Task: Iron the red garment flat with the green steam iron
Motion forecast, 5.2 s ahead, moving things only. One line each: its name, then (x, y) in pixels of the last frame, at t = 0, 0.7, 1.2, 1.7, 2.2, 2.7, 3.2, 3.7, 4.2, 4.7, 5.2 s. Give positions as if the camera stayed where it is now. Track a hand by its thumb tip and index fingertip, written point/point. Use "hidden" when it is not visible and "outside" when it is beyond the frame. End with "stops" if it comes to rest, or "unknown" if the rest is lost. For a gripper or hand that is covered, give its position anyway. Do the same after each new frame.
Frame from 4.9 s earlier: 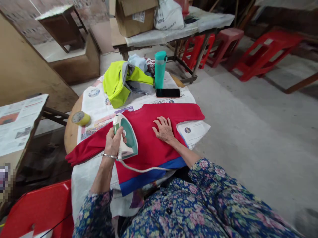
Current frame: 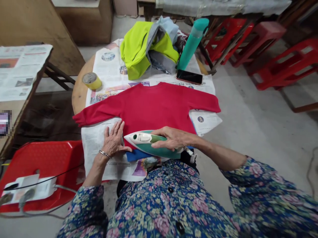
green and white steam iron: (153, 143) (180, 139) (192, 131) (192, 117) (184, 99) (194, 98) (220, 105) (217, 103) (213, 115) (194, 117) (192, 120)
left hand: (133, 146)/(123, 123) (128, 145)/(124, 124) (157, 116)/(157, 106) (168, 119)/(167, 107) (168, 120)/(163, 107) (169, 119)/(166, 108) (172, 126)/(167, 107) (171, 125)/(169, 108) (182, 140)/(184, 133) (178, 143)/(177, 136) (177, 145)/(179, 139)
right hand: (151, 147)/(147, 146) (175, 136)/(173, 134) (188, 125)/(194, 127) (187, 108)/(191, 110) (177, 94)/(180, 95) (192, 84)/(194, 87) (216, 90)/(220, 95) (218, 89)/(222, 93) (215, 98)/(220, 103) (190, 105)/(197, 109) (189, 106)/(195, 111)

